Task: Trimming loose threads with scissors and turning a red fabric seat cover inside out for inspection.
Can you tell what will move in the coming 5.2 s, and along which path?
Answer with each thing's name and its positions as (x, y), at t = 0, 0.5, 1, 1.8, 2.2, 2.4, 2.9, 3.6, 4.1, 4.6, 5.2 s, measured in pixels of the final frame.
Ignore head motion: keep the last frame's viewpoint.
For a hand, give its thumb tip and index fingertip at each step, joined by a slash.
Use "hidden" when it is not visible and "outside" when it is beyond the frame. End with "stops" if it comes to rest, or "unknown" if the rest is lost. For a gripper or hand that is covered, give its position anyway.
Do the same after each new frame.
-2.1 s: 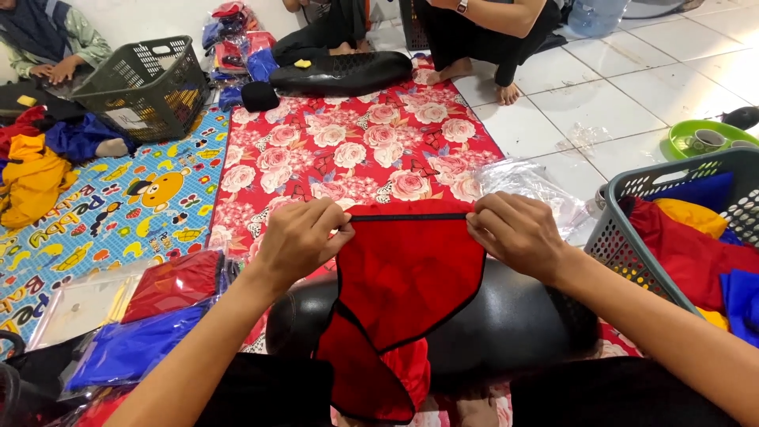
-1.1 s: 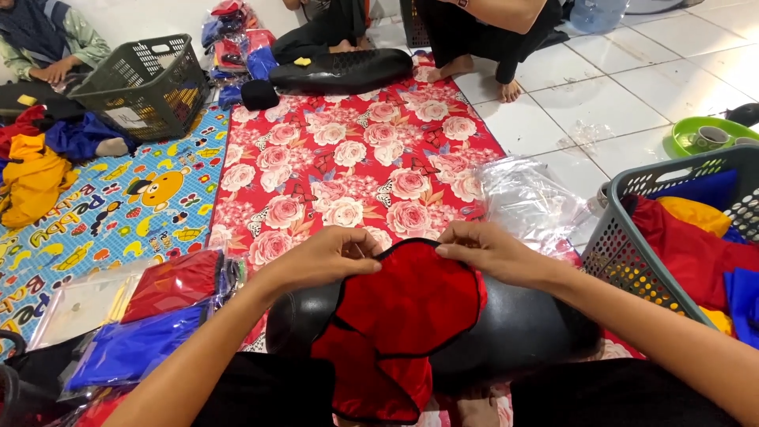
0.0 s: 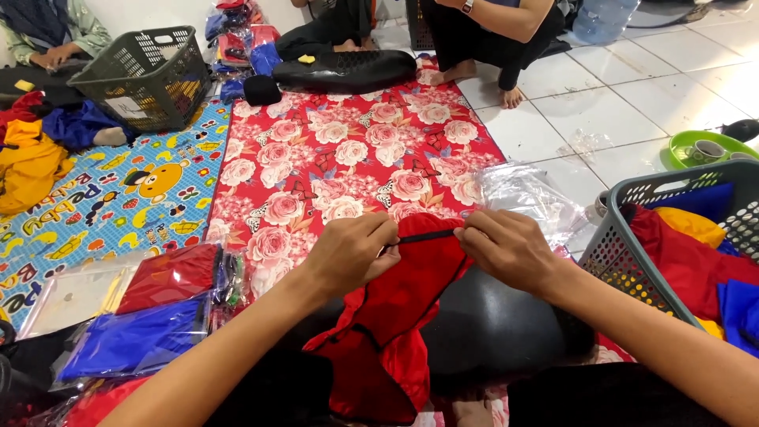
red fabric seat cover with black trim: (389, 314) (397, 310) (396, 308) (395, 321) (394, 320) (395, 317) (397, 334) (410, 306) (408, 314) (407, 327) (403, 321)
left hand: (397, 245)/(390, 242) (367, 221)/(362, 224) (374, 225)/(381, 221) (379, 244)/(381, 247) (383, 231)/(387, 223) (401, 267)/(399, 253) (434, 252)/(435, 238) (371, 224)/(362, 237) (382, 230)/(387, 220) (382, 243)/(393, 252) (398, 261)/(398, 231)
right hand: (459, 226)/(472, 242) (475, 212)/(488, 224) (476, 223)/(464, 216) (472, 250)/(463, 254) (454, 244)/(453, 246) (464, 228)/(469, 221) (447, 242)/(453, 242) (488, 222)/(487, 222) (459, 224)/(454, 222) (452, 236)/(456, 254) (450, 232)/(459, 235)

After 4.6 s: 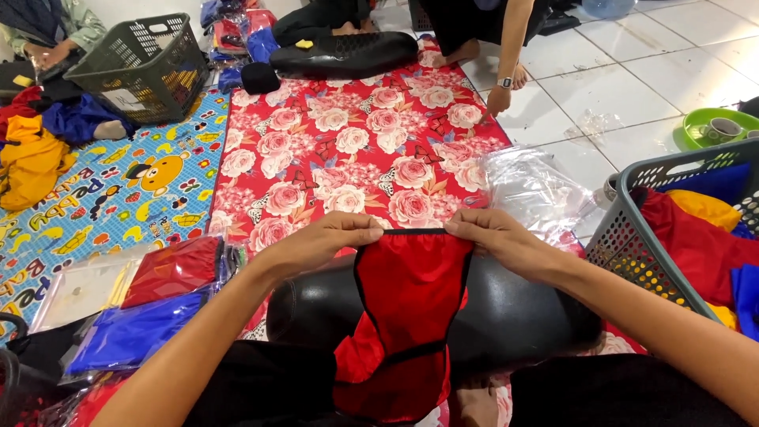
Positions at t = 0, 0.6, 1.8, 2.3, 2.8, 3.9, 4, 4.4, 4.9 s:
red fabric seat cover with black trim: (403, 320) (399, 314) (445, 281) (446, 296) (447, 299) (443, 304) (444, 298) (453, 281) (448, 284)
left hand: (377, 235)/(388, 243) (393, 252)/(393, 222) (348, 199)/(341, 208) (363, 220)/(371, 231) (362, 226)/(366, 233) (384, 226)/(375, 233) (369, 222)/(359, 233) (353, 217)/(341, 235) (358, 223)/(368, 212)
right hand: (450, 226)/(454, 244) (447, 222)/(456, 225) (495, 191)/(491, 192) (469, 210)/(463, 227) (461, 221)/(461, 240) (454, 238)/(460, 241) (460, 235)/(466, 237) (486, 205)/(494, 217) (466, 215)/(463, 214)

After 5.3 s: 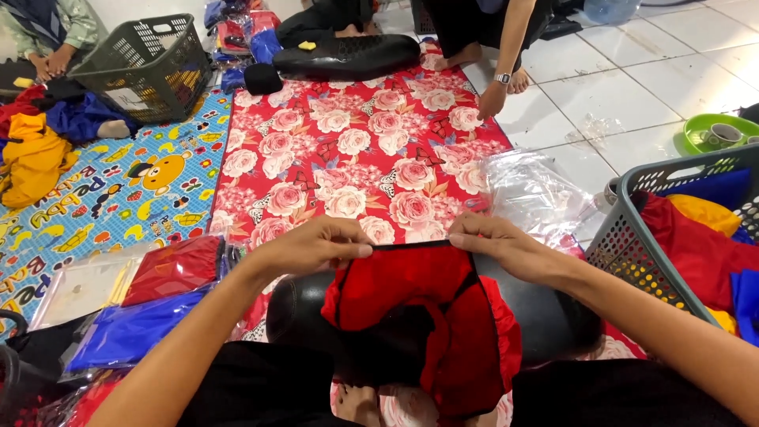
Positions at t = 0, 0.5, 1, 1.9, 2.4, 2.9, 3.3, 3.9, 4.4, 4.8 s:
red fabric seat cover with black trim: (445, 302) (441, 306) (453, 308) (442, 292) (443, 298) (445, 281) (446, 284) (420, 295) (427, 279) (433, 282)
left hand: (366, 252)/(370, 259) (358, 240)/(358, 245) (396, 260)/(386, 242) (377, 229)/(370, 232) (375, 229)/(368, 231) (375, 220)/(369, 217) (378, 221)/(372, 217) (374, 209)/(376, 213) (371, 206)/(370, 214) (373, 225)/(374, 218)
right hand: (453, 237)/(459, 255) (451, 255)/(452, 258) (444, 237)/(449, 237) (462, 221)/(469, 230) (452, 237)/(449, 222) (455, 238)/(443, 230) (454, 239)/(439, 225) (478, 207)/(493, 246) (475, 210)/(472, 245) (462, 238)/(457, 226)

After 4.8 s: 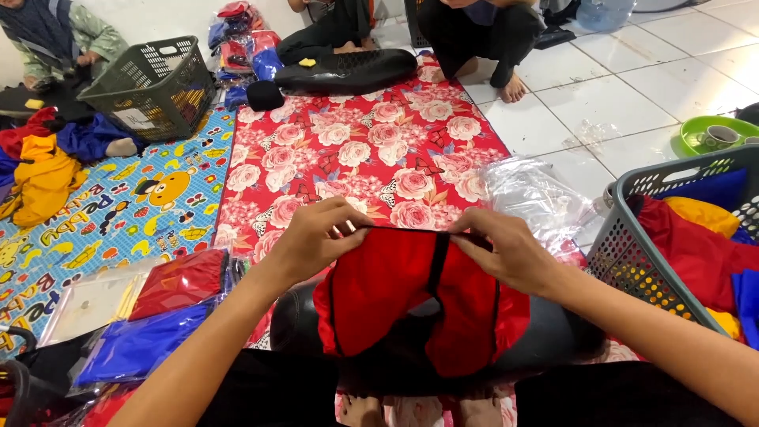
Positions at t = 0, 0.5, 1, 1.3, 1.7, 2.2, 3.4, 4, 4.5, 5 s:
red fabric seat cover with black trim: (427, 285) (439, 287) (439, 283) (435, 305) (429, 315) (418, 285) (408, 292) (407, 299) (402, 315) (402, 299)
left hand: (367, 231)/(369, 225) (366, 245)/(355, 254) (355, 232)/(341, 243) (396, 262)/(379, 235) (414, 248)/(409, 248) (373, 242)/(361, 247) (352, 238)/(359, 250) (377, 245)/(375, 236) (420, 266)/(408, 253) (383, 246)/(373, 247)
right hand: (454, 242)/(448, 230) (465, 228)/(472, 236) (467, 228)/(474, 236) (445, 237)/(452, 242) (432, 249)/(442, 255) (464, 232)/(473, 236) (465, 225)/(463, 241) (458, 235)/(455, 226) (432, 258)/(442, 263) (458, 234)/(468, 240)

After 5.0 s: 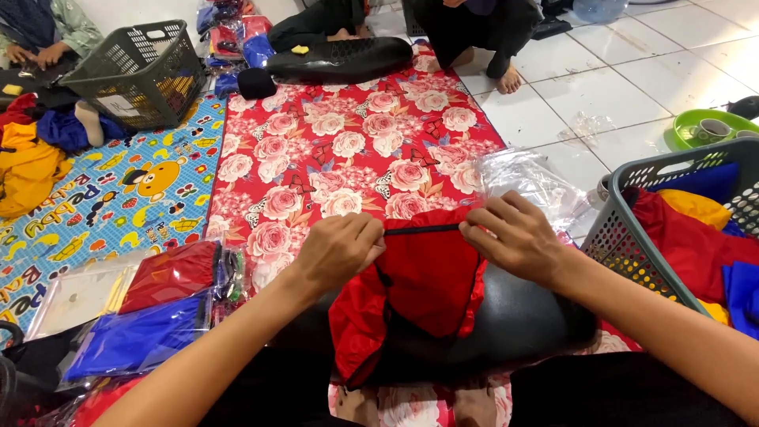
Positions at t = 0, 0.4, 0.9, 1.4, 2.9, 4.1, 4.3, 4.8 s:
left hand: (383, 235)/(373, 236) (368, 222)/(359, 224) (364, 216)/(361, 216) (361, 224)/(364, 236) (413, 243)/(405, 244) (382, 230)/(376, 235) (398, 239)/(391, 243) (367, 224)/(361, 231)
right hand: (461, 223)/(471, 229) (474, 210)/(485, 216) (477, 205)/(479, 209) (468, 209)/(462, 227) (436, 235)/(445, 240) (437, 247)/(451, 234) (421, 254)/(436, 241) (467, 219)/(464, 222)

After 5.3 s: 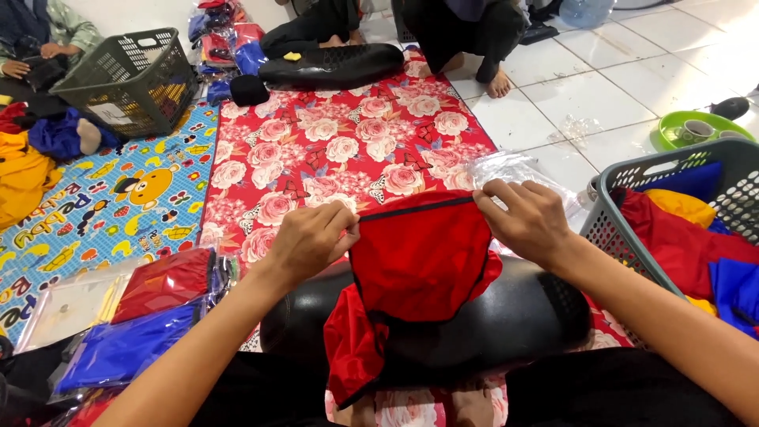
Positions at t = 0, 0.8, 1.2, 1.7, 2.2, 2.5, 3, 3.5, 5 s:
red fabric seat cover with black trim: (403, 279) (396, 287) (394, 302) (392, 313) (394, 307) (392, 302) (394, 286) (391, 297) (386, 321)
left hand: (355, 223)/(347, 226) (352, 220)/(357, 225) (374, 236)/(368, 230) (422, 279)/(398, 265) (405, 239)/(401, 232) (380, 228)/(381, 221) (345, 206)/(341, 211) (363, 221)/(365, 215) (407, 270)/(393, 241)
right hand: (484, 195)/(485, 202) (459, 206)/(456, 221) (450, 231)/(447, 228) (441, 230)/(446, 229) (434, 234)/(446, 241) (455, 218)/(465, 225) (471, 204)/(480, 210) (455, 213)/(457, 212) (433, 233)/(444, 232)

